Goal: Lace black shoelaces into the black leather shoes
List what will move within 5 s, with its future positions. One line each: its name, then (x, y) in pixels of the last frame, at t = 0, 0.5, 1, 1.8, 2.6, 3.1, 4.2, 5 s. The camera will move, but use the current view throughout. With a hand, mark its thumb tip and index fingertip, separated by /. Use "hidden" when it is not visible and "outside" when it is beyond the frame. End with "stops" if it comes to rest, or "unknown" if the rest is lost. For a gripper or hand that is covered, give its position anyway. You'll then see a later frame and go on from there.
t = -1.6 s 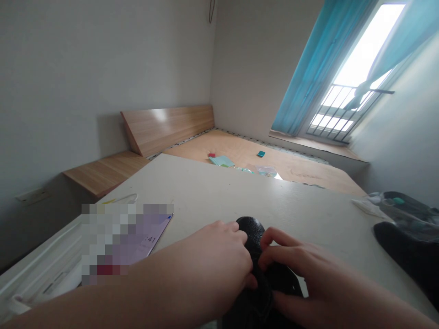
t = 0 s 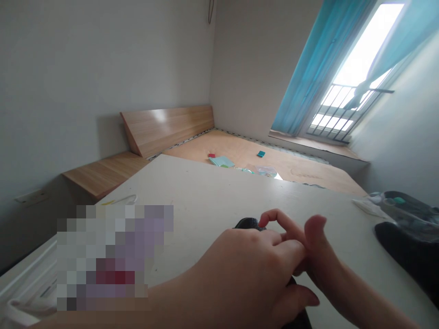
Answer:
black leather shoe: (292, 292) (248, 229) (247, 229) (285, 305) (291, 295) (285, 291) (280, 288) (284, 290)
black shoelace: hidden hidden hidden (273, 248) (292, 278) (294, 279) (286, 263) (288, 263)
left hand: (315, 299)/(299, 279) (311, 293)/(291, 274) (301, 288)/(289, 269) (283, 248)/(280, 250) (283, 295)/(285, 293) (305, 303)/(287, 302) (295, 318)/(282, 312) (303, 321)/(282, 310)
right hand: (319, 212)/(259, 235) (309, 215)/(257, 221) (316, 218)/(255, 221) (279, 245)/(276, 257) (302, 288)/(302, 300) (298, 285)/(302, 300) (299, 284)/(296, 299) (302, 282)/(298, 298)

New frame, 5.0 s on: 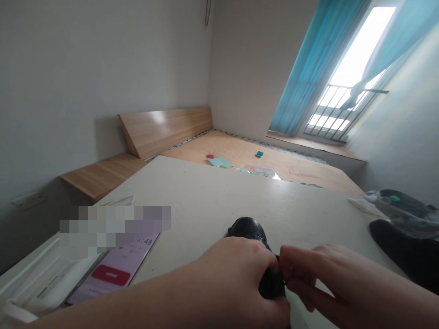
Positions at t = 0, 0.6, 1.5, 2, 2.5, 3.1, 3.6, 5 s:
black leather shoe: (271, 283) (270, 283) (270, 283) (269, 283) (266, 276) (265, 273) (260, 302) (254, 270)
black shoelace: (279, 260) (278, 259) (278, 259) (278, 261) (283, 280) (281, 268) (295, 271) (256, 277)
left hand: (289, 312)/(269, 303) (282, 304)/(270, 298) (274, 303)/(270, 301) (272, 305)/(272, 300) (276, 301)/(285, 307) (283, 283)/(277, 289) (293, 244)/(285, 241) (265, 313)/(264, 250)
right hand: (291, 277)/(288, 292) (289, 277)/(288, 290) (291, 280)/(288, 294) (294, 281)/(290, 295) (297, 285)/(283, 281) (277, 274)/(279, 273) (280, 270)/(276, 289) (257, 305)/outside

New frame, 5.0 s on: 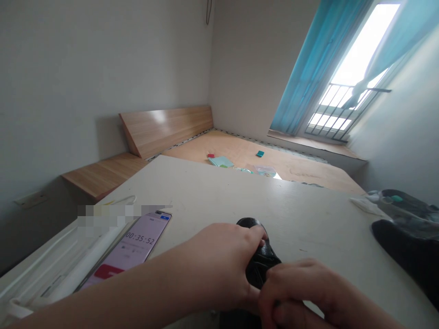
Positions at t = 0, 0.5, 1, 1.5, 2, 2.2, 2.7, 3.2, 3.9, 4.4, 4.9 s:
black leather shoe: (258, 271) (263, 275) (270, 267) (272, 299) (272, 299) (272, 299) (272, 299) (272, 299) (269, 294) (269, 294) (267, 288)
black shoelace: (262, 279) (282, 239) (279, 220) (280, 232) (272, 229) (273, 234) (271, 270) (274, 258) (269, 257) (268, 257) (270, 262)
left hand: (270, 314)/(268, 251) (290, 319)/(281, 292) (296, 279)/(280, 288) (288, 249)/(281, 287) (280, 255)/(271, 288) (277, 250)/(269, 289) (278, 254)/(284, 260) (278, 265)/(286, 264) (261, 251)/(276, 252) (262, 249)/(276, 251) (262, 246)/(271, 250)
right hand: (264, 308)/outside (273, 235)/(273, 266) (278, 240)/(267, 243) (275, 228)/(284, 250) (269, 227)/(283, 254) (269, 230)/(289, 260) (279, 281)/(283, 299) (273, 274)/(282, 288) (259, 257)/(269, 274) (260, 259)/(262, 265) (260, 245)/(260, 256)

